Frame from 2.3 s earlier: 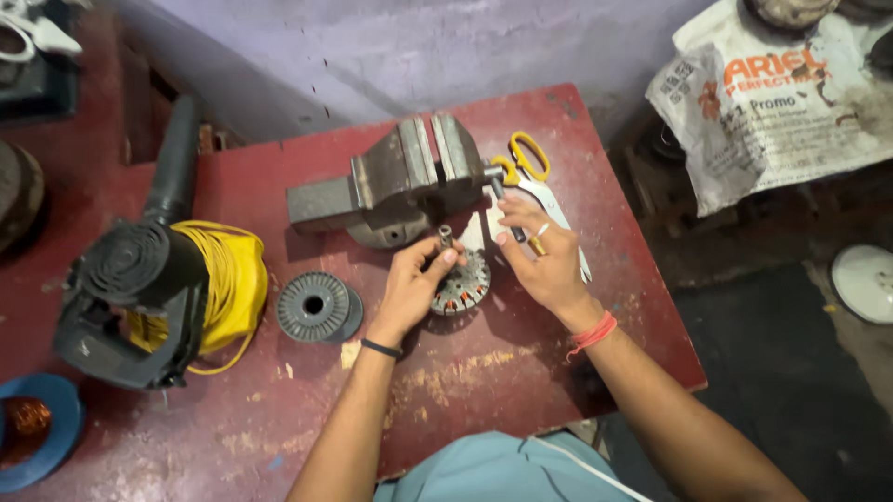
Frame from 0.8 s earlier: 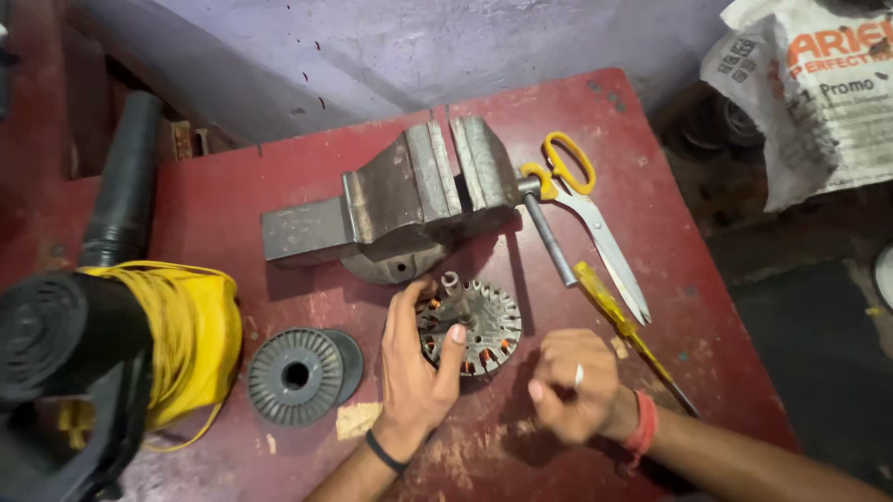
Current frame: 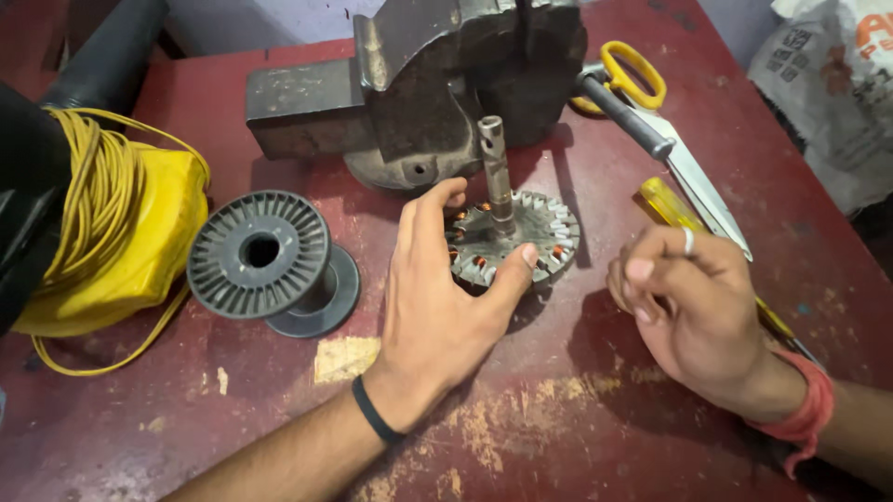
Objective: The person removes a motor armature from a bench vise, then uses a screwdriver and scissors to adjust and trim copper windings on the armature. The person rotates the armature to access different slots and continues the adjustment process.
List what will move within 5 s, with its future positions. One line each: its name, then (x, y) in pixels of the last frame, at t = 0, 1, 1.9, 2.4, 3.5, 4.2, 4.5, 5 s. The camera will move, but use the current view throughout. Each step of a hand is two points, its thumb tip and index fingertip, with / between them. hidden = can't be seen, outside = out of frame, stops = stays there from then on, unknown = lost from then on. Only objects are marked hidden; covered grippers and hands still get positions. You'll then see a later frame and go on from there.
motor armature with copper windings and steel shaft: (509, 240) (506, 238) (510, 231) (531, 227) (514, 230) stops
left hand: (526, 253)/(458, 181) (520, 264)/(469, 182) (456, 249)/(458, 180) (497, 289)/(489, 196) (495, 233)/(481, 196) (495, 246)/(480, 194) (496, 243)/(474, 179) (500, 255)/(483, 187)
right hand: (641, 270)/(644, 293) (575, 267)/(570, 252) (571, 253)/(564, 211) (576, 228)/(589, 194) (555, 200)/(544, 171) (523, 204)/(512, 182) (520, 207)/(509, 184) (527, 210)/(517, 195)

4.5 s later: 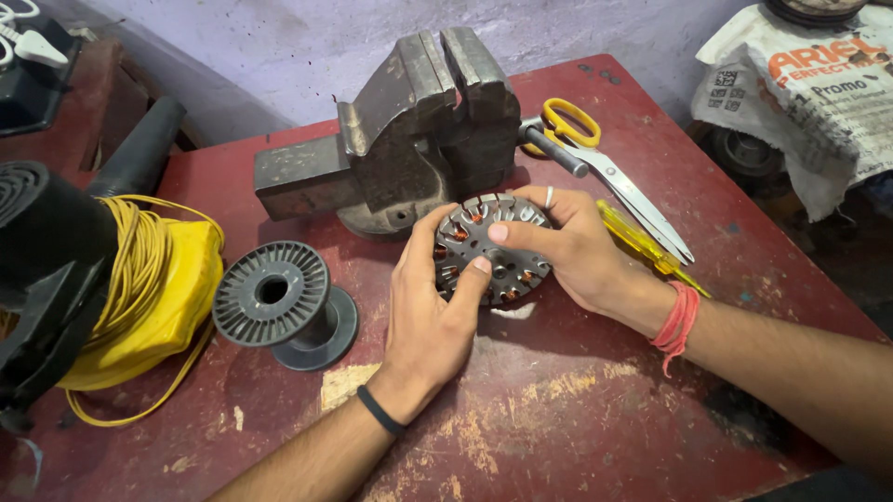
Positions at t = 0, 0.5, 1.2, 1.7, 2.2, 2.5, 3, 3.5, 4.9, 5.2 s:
motor armature with copper windings and steel shaft: (494, 251) (495, 249) (495, 250) (495, 248) (499, 247) (511, 251) (485, 280) (486, 279) (523, 276) (517, 274)
yellow-handled screwdriver: (656, 257) (656, 257) (656, 257) (656, 257) (656, 257) (656, 257) (656, 257) (656, 257) (698, 134) (636, 141)
left hand: (481, 260)/(456, 209) (485, 269)/(464, 214) (486, 270)/(467, 220) (472, 258)/(459, 207) (459, 242)/(459, 218) (478, 253)/(480, 223) (432, 250)/(454, 200) (431, 222)/(489, 209) (523, 275)/(524, 231) (520, 262)/(515, 226)
right hand: (500, 229)/(489, 212) (507, 231)/(497, 221) (512, 213)/(502, 203) (516, 214)/(503, 204) (566, 173)/(570, 152) (569, 179)/(559, 154) (545, 225)/(590, 250) (597, 232)/(617, 232) (703, 117)/(681, 120) (608, 179)/(619, 150)

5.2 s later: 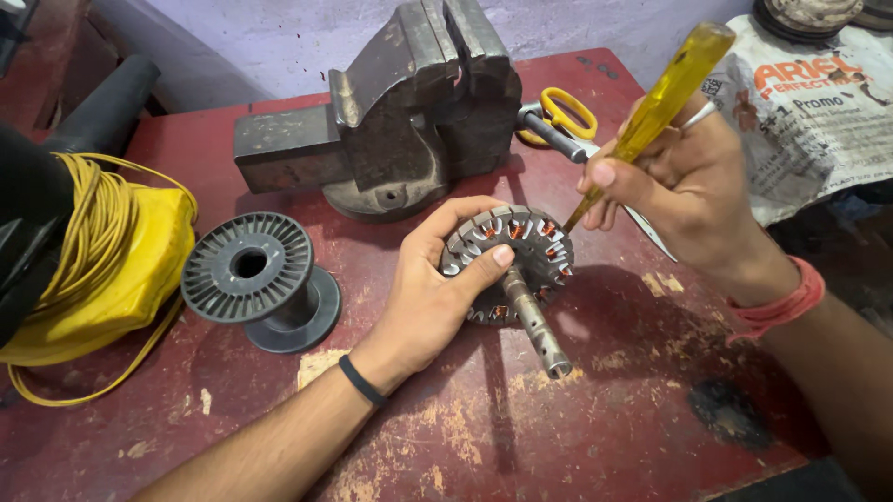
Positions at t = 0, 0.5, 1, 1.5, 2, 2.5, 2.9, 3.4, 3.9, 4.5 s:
yellow-handled screwdriver: (639, 132) (708, 105) (749, 121) (736, 118) (768, 165) (758, 178) (773, 142) (697, 125) (766, 125) (796, 152)
left hand: (512, 253)/(508, 216) (510, 249)/(508, 213) (511, 253)/(505, 223) (510, 252)/(503, 221) (507, 249)/(502, 219) (506, 244)/(501, 219) (513, 250)/(507, 221) (514, 252)/(511, 222) (511, 265)/(508, 234) (514, 273)/(511, 243)
right hand: (605, 172)/(617, 144) (636, 131)/(611, 153) (692, 145)/(655, 156) (686, 138)/(636, 175) (685, 175)/(654, 178) (674, 185)/(646, 190) (701, 154)/(667, 176) (661, 133)/(626, 176) (698, 135)/(668, 153) (710, 175)/(669, 191)

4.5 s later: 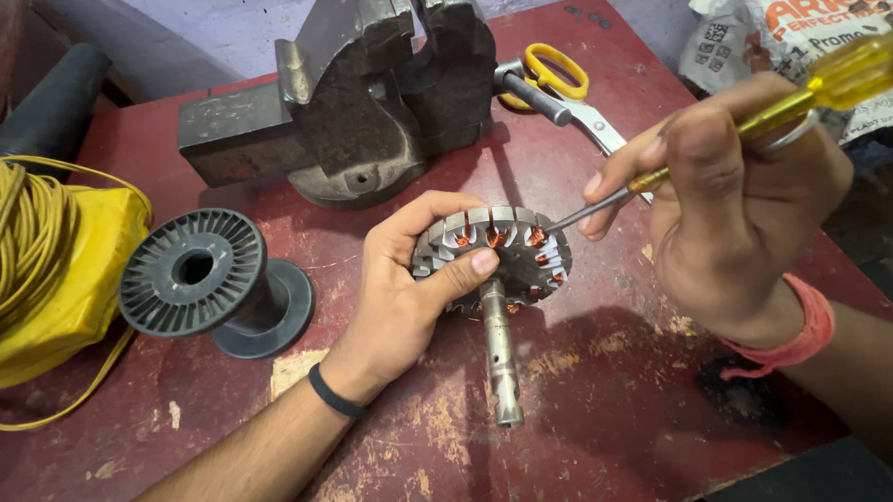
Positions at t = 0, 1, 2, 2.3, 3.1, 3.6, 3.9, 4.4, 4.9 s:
yellow-handled screwdriver: (816, 95) (833, 155) (785, 156) (764, 193) (780, 214) (758, 202) (811, 215) (724, 291) (770, 213)
left hand: (495, 257)/(491, 224) (505, 251)/(499, 210) (509, 240)/(508, 208) (499, 227)/(504, 200) (500, 229)/(503, 209) (495, 226)/(504, 210) (489, 225)/(499, 211) (498, 226)/(505, 213) (505, 227)/(508, 213)
right hand: (710, 131)/(663, 154) (707, 176)/(667, 164) (668, 178)/(638, 177) (656, 200)/(631, 187) (657, 215)/(633, 196) (636, 210)/(617, 197) (692, 224)/(647, 198) (587, 257)/(579, 239) (650, 211)/(628, 193)

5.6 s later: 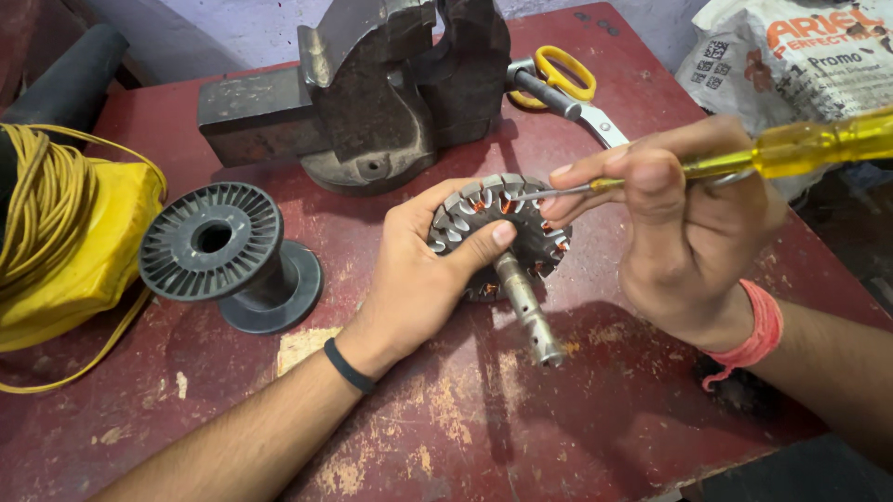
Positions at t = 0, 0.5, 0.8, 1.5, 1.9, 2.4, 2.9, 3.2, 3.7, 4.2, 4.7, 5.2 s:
yellow-handled screwdriver: (772, 153) (741, 144) (720, 121) (746, 161) (738, 161) (781, 169) (703, 256) (667, 277) (682, 239) (778, 191) (742, 172) (747, 180)
left hand: (511, 230)/(509, 198) (491, 214)/(499, 188) (482, 206)/(495, 179) (490, 209)/(498, 182) (488, 208)/(496, 186) (493, 206)/(503, 195) (491, 201)/(499, 192) (489, 197)/(495, 187) (489, 200)/(498, 187) (486, 212)/(491, 180) (502, 211)/(501, 181) (504, 212)/(504, 186)
right hand: (661, 162)/(638, 158) (635, 145)/(612, 147) (620, 131)/(603, 145) (635, 170)/(608, 157) (623, 172)/(605, 164) (665, 171)/(635, 163) (579, 230)/(567, 210) (553, 240)/(551, 225) (562, 224)/(559, 202) (618, 188)/(613, 161) (595, 187)/(597, 169) (600, 196)/(602, 172)

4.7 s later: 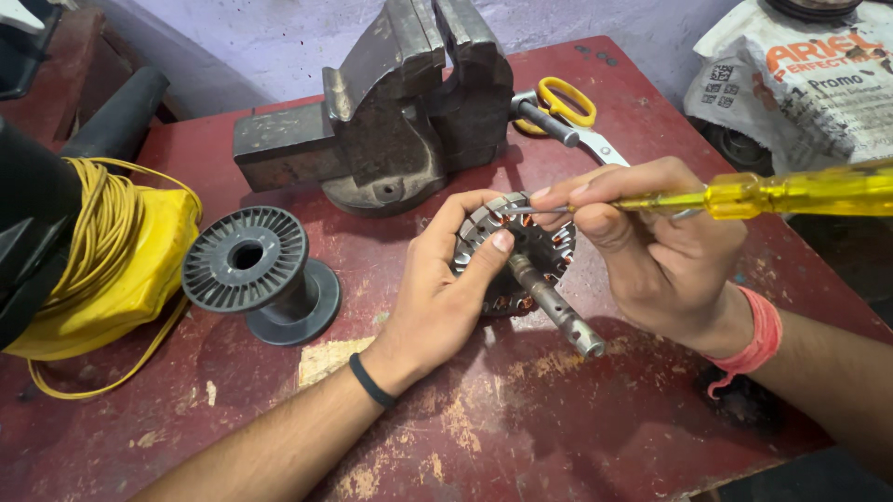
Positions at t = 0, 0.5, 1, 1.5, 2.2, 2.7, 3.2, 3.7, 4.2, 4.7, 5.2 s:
motor armature with copper windings and steel shaft: (515, 257) (517, 257) (513, 254) (519, 259) (508, 253) (510, 253) (494, 254) (484, 254) (464, 241) stops
yellow-handled screwdriver: (726, 197) (730, 205) (721, 184) (767, 188) (752, 188) (764, 195) (640, 205) (680, 200) (724, 183) (693, 211) (695, 246)
left hand: (509, 233)/(507, 205) (511, 234)/(510, 210) (507, 256)/(503, 204) (501, 263)/(512, 207) (493, 234)/(499, 192) (498, 241)/(502, 196) (496, 235)/(466, 171) (497, 237)/(484, 197) (470, 227)/(426, 164) (475, 229)/(448, 171) (478, 228)/(448, 174)
right hand: (592, 211)/(595, 195) (597, 220)/(599, 197) (587, 201)/(590, 193) (625, 191)/(624, 181) (622, 188)/(615, 178) (675, 149)/(626, 132) (576, 147)/(555, 159) (585, 149)/(563, 128) (589, 168)/(548, 157) (557, 199)/(546, 200) (549, 211)/(532, 218)

